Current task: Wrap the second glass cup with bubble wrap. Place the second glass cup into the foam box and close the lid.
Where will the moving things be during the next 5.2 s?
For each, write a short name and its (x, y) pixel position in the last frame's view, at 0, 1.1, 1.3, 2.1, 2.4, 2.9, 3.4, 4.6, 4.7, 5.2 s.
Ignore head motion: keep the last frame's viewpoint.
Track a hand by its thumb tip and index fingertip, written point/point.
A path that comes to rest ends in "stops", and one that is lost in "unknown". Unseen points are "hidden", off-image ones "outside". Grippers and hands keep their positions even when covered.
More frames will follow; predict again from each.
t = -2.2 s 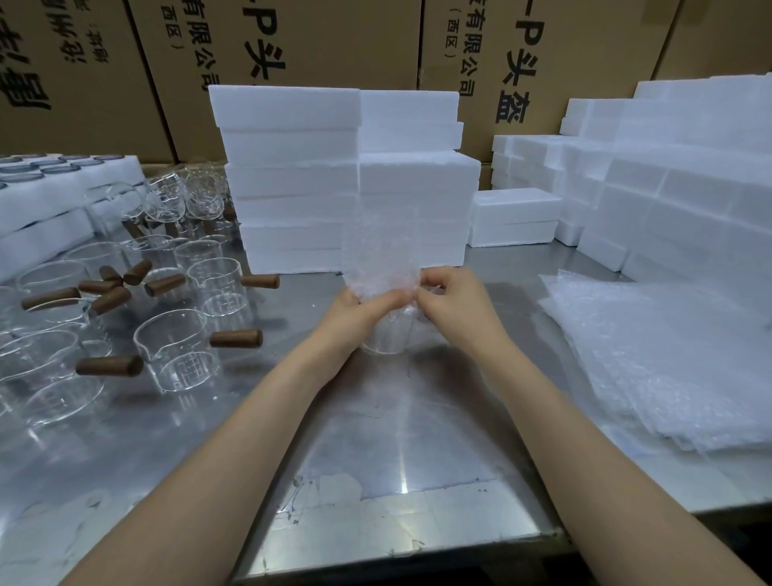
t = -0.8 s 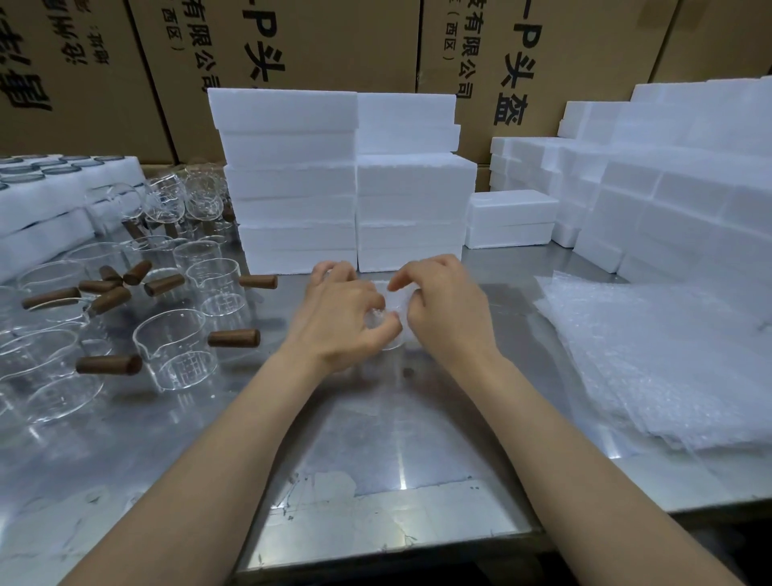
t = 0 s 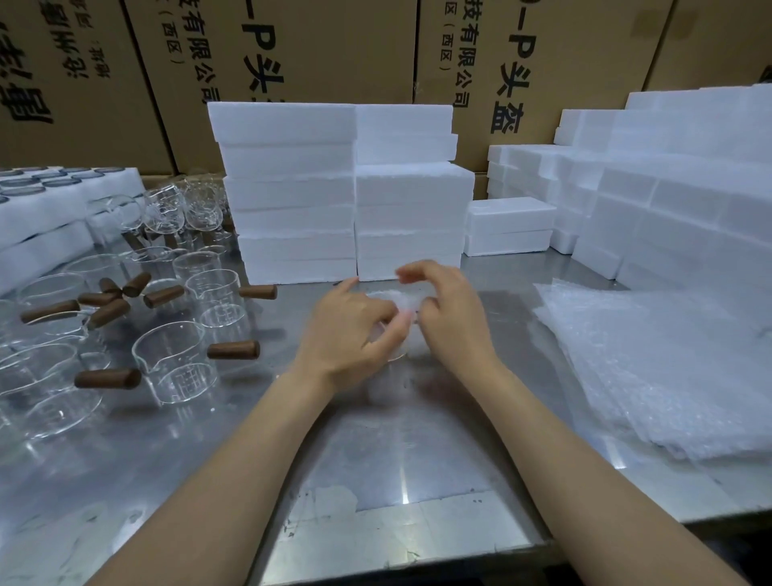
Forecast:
glass cup with wooden handle: (388, 327) (387, 333) (387, 333) (387, 333) (387, 333) (387, 333) (387, 333) (387, 333) (387, 333) (412, 344)
bubble wrap sheet: (391, 318) (404, 321) (404, 321) (404, 321) (404, 321) (404, 321) (404, 321) (404, 321) (404, 321) (425, 337)
white foam box base: (410, 217) (410, 217) (410, 215) (417, 211) (421, 209) (429, 229) (432, 263) (419, 295) stops
white foam box lid: (413, 185) (413, 185) (413, 184) (419, 180) (423, 176) (432, 194) (429, 228) (477, 250) (479, 250) (482, 244)
left hand: (404, 304)/(388, 338) (360, 241)/(359, 217) (361, 242)/(359, 218) (369, 243)/(369, 218) (370, 245)/(373, 222) (378, 259)/(369, 245) (390, 279)/(365, 286) (405, 267)/(398, 288) (431, 295)/(421, 290) (433, 359)/(455, 304)
right hand: (427, 304)/(396, 272) (459, 250)/(469, 221) (458, 250)/(467, 220) (463, 250)/(471, 214) (473, 243)/(481, 209) (483, 261)/(497, 234) (498, 289)/(500, 261) (530, 270)/(526, 270) (528, 271)/(524, 271) (528, 270)/(519, 273)

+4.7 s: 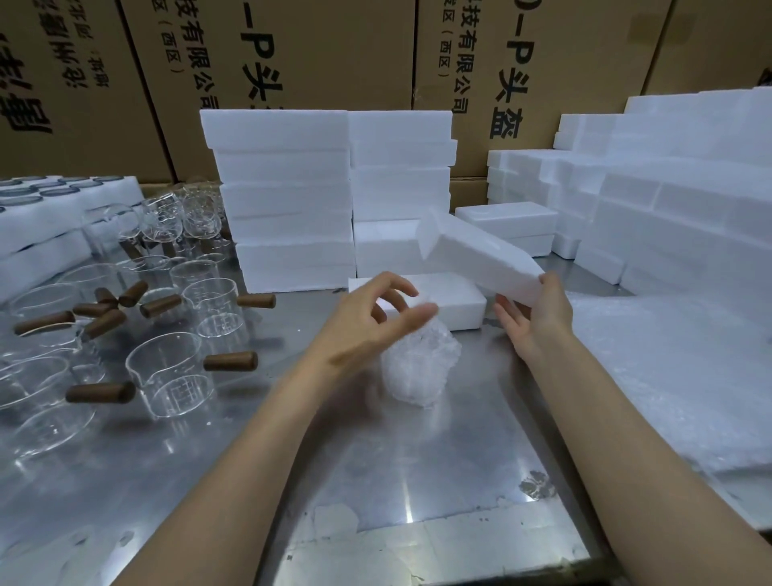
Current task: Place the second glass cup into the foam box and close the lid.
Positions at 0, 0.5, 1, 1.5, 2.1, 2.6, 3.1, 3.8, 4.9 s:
glass cup with wooden handle: (416, 361) (415, 352) (381, 258) (391, 278) (393, 289) hidden hidden hidden hidden
bubble wrap sheet: (419, 359) (426, 348) (389, 250) (400, 274) (412, 284) hidden hidden hidden hidden
white foam box base: (422, 301) (422, 301) (422, 301) (422, 301) (422, 301) (422, 301) (422, 301) (415, 313) (422, 317)
white foam box lid: (481, 256) (484, 251) (490, 248) (494, 242) (480, 245) (445, 253) (422, 261) (418, 274) (422, 276)
left hand: (432, 304)/(422, 298) (436, 369)/(458, 312) (408, 279)/(377, 240) (401, 296)/(398, 250) (409, 268)/(410, 262) (318, 253)/(333, 255) (351, 239)/(361, 241) (349, 267)/(354, 269) (385, 253)/(362, 276)
right hand: (531, 277)/(527, 277) (531, 276)/(522, 279) (534, 278)/(521, 279) (535, 278)/(519, 278) (526, 270)/(516, 278) (507, 254)/(508, 258) (481, 251)/(488, 265) (475, 268)/(486, 251) (483, 266)/(488, 258)

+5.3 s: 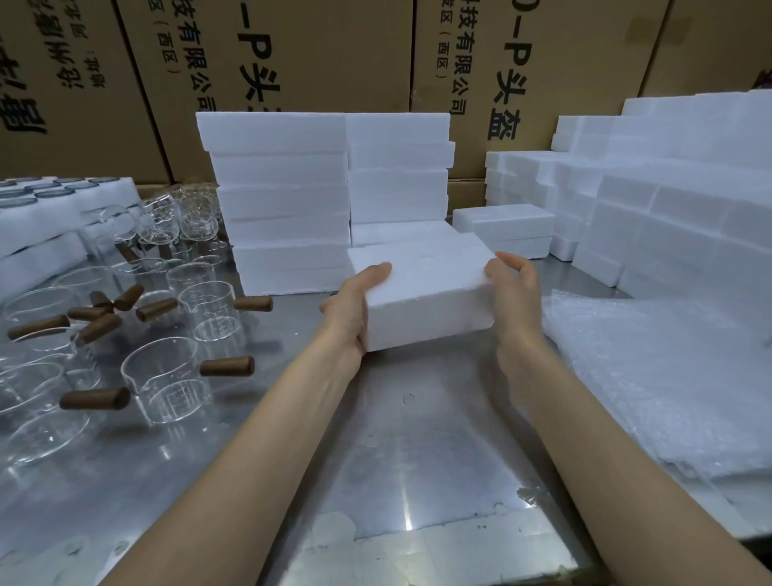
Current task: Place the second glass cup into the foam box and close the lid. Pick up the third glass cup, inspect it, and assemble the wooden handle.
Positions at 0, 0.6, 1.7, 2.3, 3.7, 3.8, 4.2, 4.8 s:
white foam box base: (428, 314) (507, 235) (510, 200) stops
white foam box lid: (425, 271) (507, 193) (511, 172) stops
glass cup with wooden handle: (210, 311) (210, 311) (210, 311) (210, 311) (210, 311) (210, 311) (210, 311) (271, 317)
left hand: (392, 270)/(375, 283) (436, 207)/(420, 240) (444, 300)/(430, 281) (447, 301)/(431, 280) (390, 336)/(382, 320) (363, 324)/(352, 296) (277, 310)/(259, 276) (284, 315)/(292, 303)
right hand: (489, 261)/(497, 251) (507, 205)/(505, 229) (507, 151)/(506, 190) (507, 154)/(502, 190) (443, 298)/(425, 304) (440, 301)/(422, 307) (434, 302)/(415, 310) (429, 305)/(410, 313)

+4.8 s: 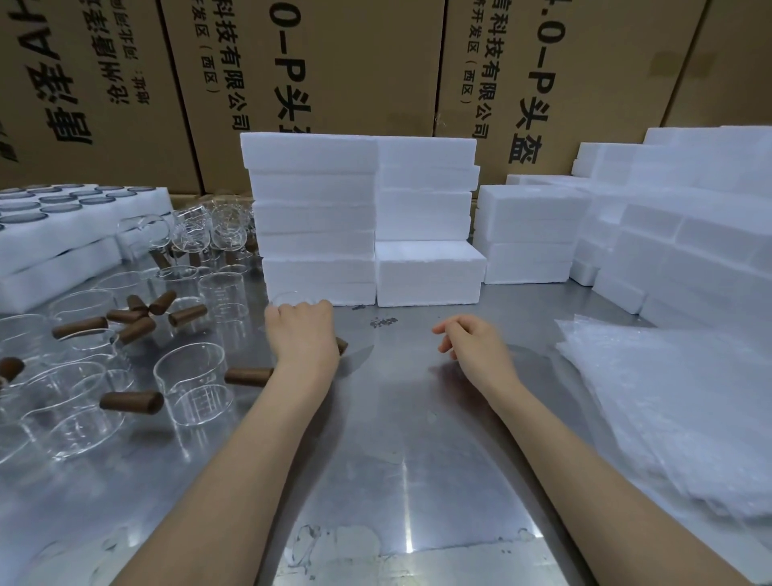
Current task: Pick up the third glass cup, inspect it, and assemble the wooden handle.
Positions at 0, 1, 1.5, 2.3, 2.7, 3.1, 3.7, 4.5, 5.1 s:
glass cup with wooden handle: (297, 329) (427, 297) (401, 307) (445, 307) (444, 303) (412, 320) (408, 322) (419, 322) (448, 313)
left hand: (309, 327)/(317, 315) (452, 320)/(422, 251) (439, 303)/(401, 282) (420, 291)/(433, 272) (451, 332)/(435, 274) (453, 324)/(409, 297) (438, 298)/(406, 300) (439, 302)/(419, 272) (438, 302)/(450, 269)
right hand: (451, 325)/(433, 331) (459, 301)/(458, 323) (437, 296)/(441, 326) (483, 305)/(483, 315) (482, 309)/(484, 315) (465, 298)/(460, 324) (460, 290)/(457, 315) (456, 301)/(449, 336) (462, 327)/(474, 328)

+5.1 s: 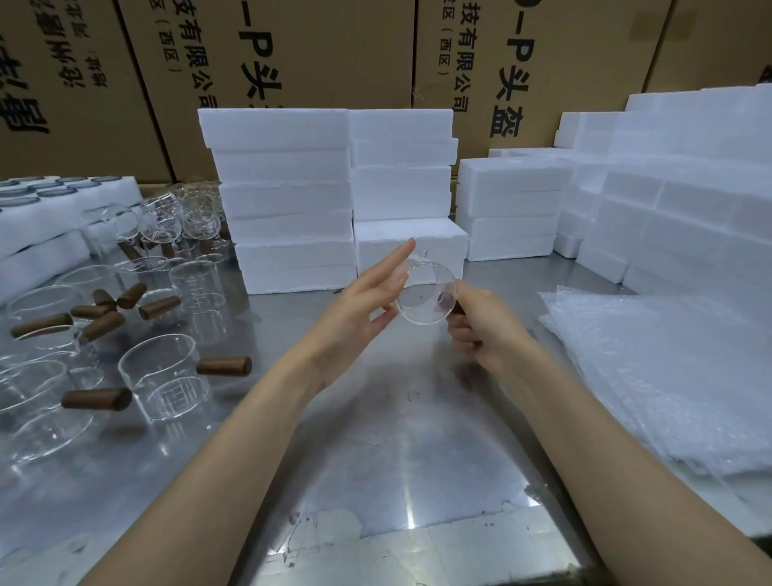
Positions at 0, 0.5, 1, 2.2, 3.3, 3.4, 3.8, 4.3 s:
glass cup with wooden handle: (426, 290) (427, 280) (398, 294) (401, 296) (391, 281) (391, 278) (391, 272) (399, 257)
left hand: (413, 278)/(425, 243) (437, 307)/(420, 242) (437, 288)/(384, 268) (404, 273)/(413, 273) (400, 310)/(375, 257) (402, 307)/(377, 257) (407, 301)/(372, 251) (414, 295)/(378, 243)
right hand: (443, 304)/(455, 305) (436, 296)/(448, 311) (445, 275)/(428, 311) (424, 305)/(445, 320) (447, 250)/(443, 266) (448, 246)/(438, 264) (401, 276)/(400, 284) (432, 260)/(388, 285)

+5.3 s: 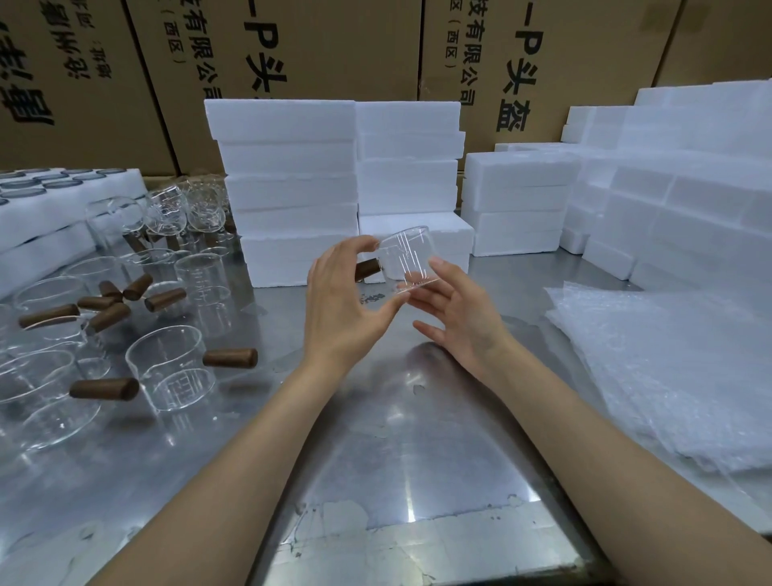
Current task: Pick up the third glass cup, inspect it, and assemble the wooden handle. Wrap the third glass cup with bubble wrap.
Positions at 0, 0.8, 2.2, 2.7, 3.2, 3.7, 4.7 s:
glass cup with wooden handle: (408, 259) (416, 257) (399, 271) (406, 299) (407, 307) stops
bubble wrap sheet: (678, 365) (678, 365) (678, 365) (678, 365) (678, 365) (697, 366) (706, 335)
left hand: (413, 291)/(380, 242) (425, 294)/(377, 228) (398, 285)/(383, 263) (410, 318)/(389, 281) (414, 317)/(384, 281) (420, 317)/(388, 283) (420, 306)/(391, 283)
right hand: (425, 264)/(403, 280) (438, 255)/(409, 285) (442, 252)/(432, 262) (462, 274)/(456, 276) (498, 282)/(498, 270) (541, 314)/(581, 300) (566, 275)/(593, 230)

